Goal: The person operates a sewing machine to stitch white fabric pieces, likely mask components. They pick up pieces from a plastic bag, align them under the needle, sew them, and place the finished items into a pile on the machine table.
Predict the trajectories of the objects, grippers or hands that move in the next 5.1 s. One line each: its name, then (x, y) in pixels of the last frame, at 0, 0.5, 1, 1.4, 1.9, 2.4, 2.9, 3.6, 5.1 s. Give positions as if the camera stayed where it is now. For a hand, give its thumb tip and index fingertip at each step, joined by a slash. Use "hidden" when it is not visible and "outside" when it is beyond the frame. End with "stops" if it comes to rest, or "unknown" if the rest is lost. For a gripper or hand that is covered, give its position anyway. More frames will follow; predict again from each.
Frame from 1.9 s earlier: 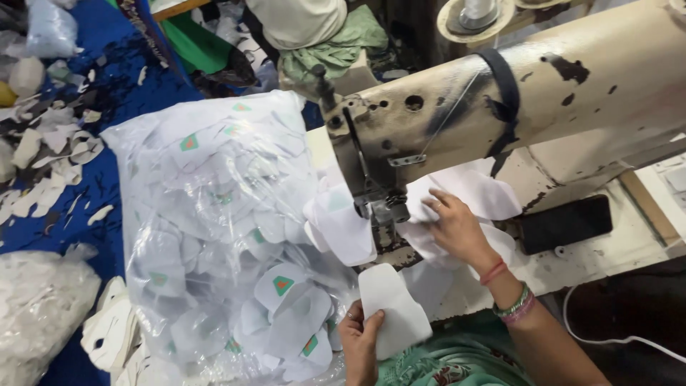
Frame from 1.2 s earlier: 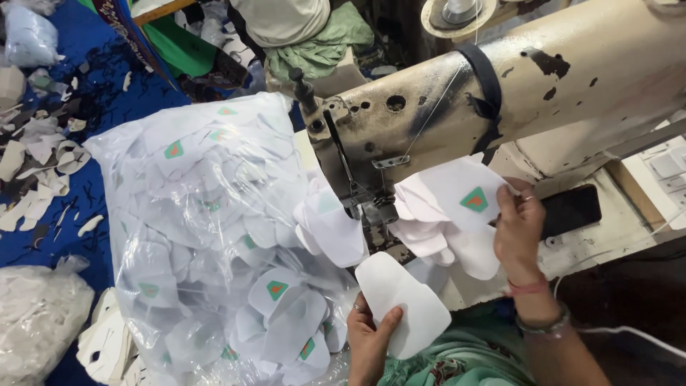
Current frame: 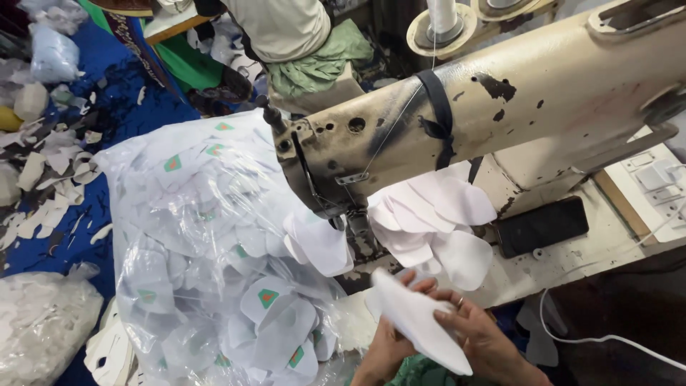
plain white padding piece: (420, 320) (391, 274) (405, 276) (412, 298) (393, 305) (436, 233) (413, 260) (386, 279) (324, 216)
white fabric piece with green logo: (418, 322) (385, 277) (400, 278) (404, 299) (389, 294) (370, 271) (388, 268) (381, 283) (323, 217)
left hand: (426, 329)/(413, 276) (382, 282)/(342, 243) (388, 284)/(363, 251) (398, 288)/(390, 282) (381, 272)/(377, 271) (337, 266)/(339, 261) (356, 267)/(357, 265) (369, 286)/(372, 275) (325, 204)/(327, 204)
right hand: (441, 310)/(429, 295) (441, 276)/(417, 271) (445, 270)/(420, 269) (418, 292)/(403, 284) (397, 296)/(380, 274) (456, 247)/(452, 235) (441, 269)/(428, 257) (409, 292)/(396, 273) (364, 237)/(352, 227)

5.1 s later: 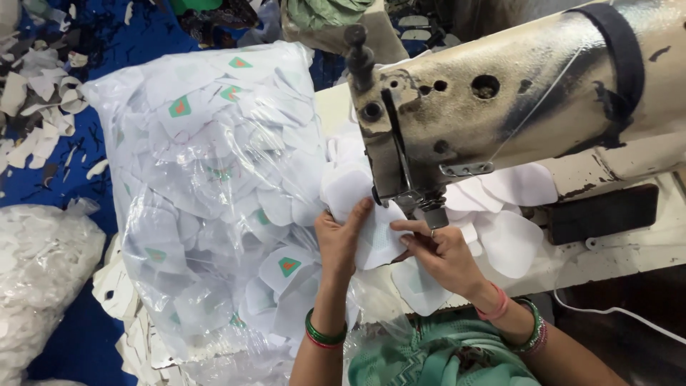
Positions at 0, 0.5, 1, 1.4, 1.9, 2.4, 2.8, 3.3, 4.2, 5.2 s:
plain white padding piece: (362, 214) (367, 223) (364, 204) (368, 202) (363, 194) (350, 195) (346, 217) (354, 231) (340, 212) (370, 235)
white fabric piece with green logo: (362, 217) (367, 224) (364, 204) (368, 202) (363, 194) (350, 195) (346, 217) (354, 231) (340, 212) (370, 235)
left hand: (367, 202)/(365, 200) (412, 282)/(382, 243) (389, 234)/(376, 213) (388, 242)/(376, 215) (386, 229)/(371, 203) (380, 227)/(360, 199) (393, 259)/(373, 221) (379, 251)/(368, 223) (384, 226)/(359, 198) (390, 272)/(375, 235)
right hand: (407, 242)/(394, 229) (408, 246)/(396, 230) outside/(682, 174) (652, 206)/(662, 196) (467, 287)/(461, 275) (433, 296)/(424, 286) (385, 245)/(378, 249) (398, 240)/(394, 241) (409, 257)/(403, 256) (401, 226)/(396, 228)

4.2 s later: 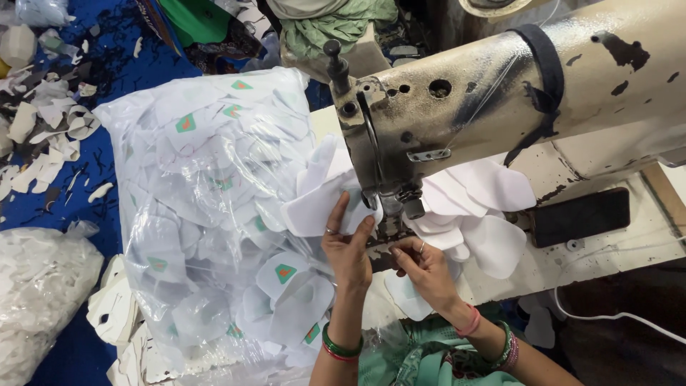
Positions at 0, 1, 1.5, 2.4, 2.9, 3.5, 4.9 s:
plain white padding piece: (330, 206) (357, 227) (351, 216) (348, 208) stops
white fabric piece with green logo: (330, 206) (357, 227) (351, 216) (348, 208) stops
white fabric piece with green logo: (413, 289) (413, 289) (413, 289) (413, 289) (417, 282) (429, 277) (416, 264)
plain white padding piece: (497, 186) (497, 186) (497, 186) (497, 186) (493, 189) (454, 248) (417, 260)
left hand: (371, 220)/(348, 196) (377, 262)/(363, 228) (369, 245)/(352, 211) (407, 272)/(395, 240) (407, 305)/(399, 276) (433, 294)/(433, 271) (419, 289)/(390, 252)
right hand: (396, 251)/(391, 252) (387, 221)/(383, 223) (652, 152)/(652, 142) (490, 215)/(489, 206) (475, 204)/(476, 189) (461, 263)/(470, 235) (446, 292)/(439, 263)

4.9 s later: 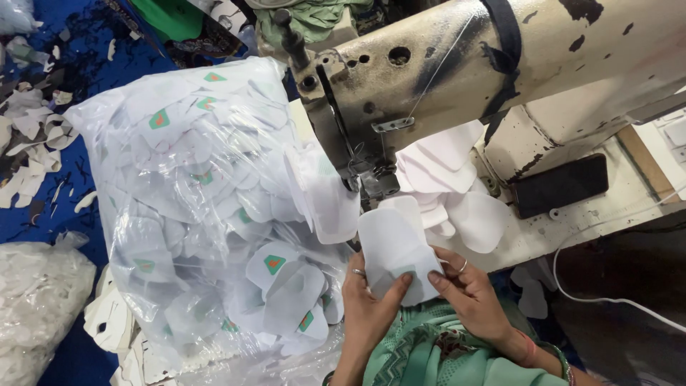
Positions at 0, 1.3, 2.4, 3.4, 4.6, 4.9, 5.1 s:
white fabric piece with green logo: (399, 252) (342, 233) (330, 206) (323, 180) (316, 213) (322, 215) (321, 219)
plain white padding piece: (401, 248) (343, 231) (330, 207) (323, 180) (316, 213) (322, 215) (322, 219)
left hand: (406, 277)/(376, 242) (345, 221)/(346, 218) (363, 225)/(349, 206) (354, 213)/(336, 189) (354, 241)/(332, 213) (343, 240)/(329, 210) (345, 240)/(331, 212)
right hand: (434, 278)/(427, 249) (391, 250)/(373, 230) (375, 225)/(357, 195) (502, 204)/(504, 198) (362, 223)/(357, 224) (357, 235)/(360, 237) (360, 232)/(362, 237)

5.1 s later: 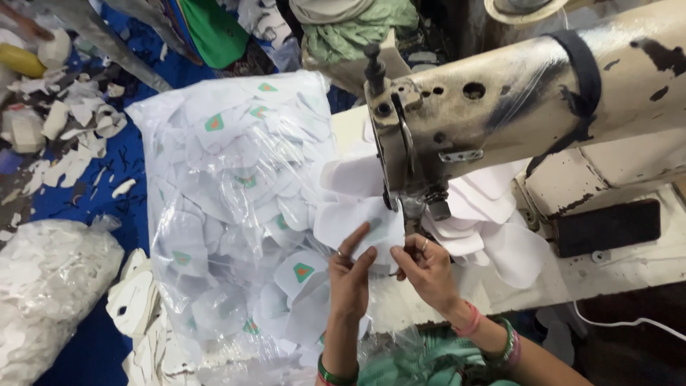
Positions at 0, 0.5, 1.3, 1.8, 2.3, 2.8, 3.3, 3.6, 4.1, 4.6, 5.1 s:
white fabric piece with green logo: (360, 233) (363, 235) (363, 216) (369, 237) (377, 236) (365, 223) (364, 213) (364, 213) hidden hidden hidden
plain white padding piece: (360, 233) (363, 235) (363, 216) (369, 237) (377, 236) (365, 223) (364, 213) (364, 213) hidden hidden hidden
chain of stitched white pieces: (346, 180) (346, 180) (346, 180) (346, 180) (346, 180) (346, 180) (346, 180) (346, 180) (405, 97) (347, 77) (348, 157)
left hand: (379, 256)/(367, 226) (388, 257)/(373, 223) (389, 230)/(370, 203) (420, 279)/(378, 240) (382, 276)/(382, 255) (387, 258)/(367, 228) (340, 226)/(327, 219) (354, 123)/(351, 100) (370, 104)/(362, 89) (296, 34)/(275, 38) (353, 152)/(328, 117)
right hand: (395, 250)/(396, 255) (404, 247)/(400, 248) (413, 244)/(407, 246) (398, 241)/(391, 241) (402, 232)/(398, 234) (566, 191)/(569, 179) unknown

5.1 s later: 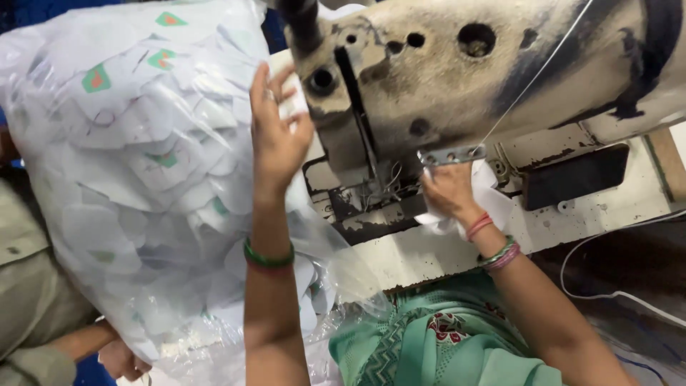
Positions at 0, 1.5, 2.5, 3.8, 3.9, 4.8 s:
plain white padding piece: (461, 198) (378, 293) (393, 317) (377, 379) outside (338, 328)
white fabric piece with green logo: hidden (264, 323) (390, 286) (372, 326) (374, 335) (346, 300)
left hand: (304, 111)/(265, 65) (277, 298)/(252, 280) (393, 305)/(393, 276) (380, 295)/(377, 279) (387, 302)/(382, 287) (364, 278)/(362, 271)
right hand: (424, 171)/(426, 172) (418, 289)/(409, 268) (416, 282)/(406, 263) (408, 299)/(395, 264) (409, 304)/(397, 262) (406, 307)/(389, 293)

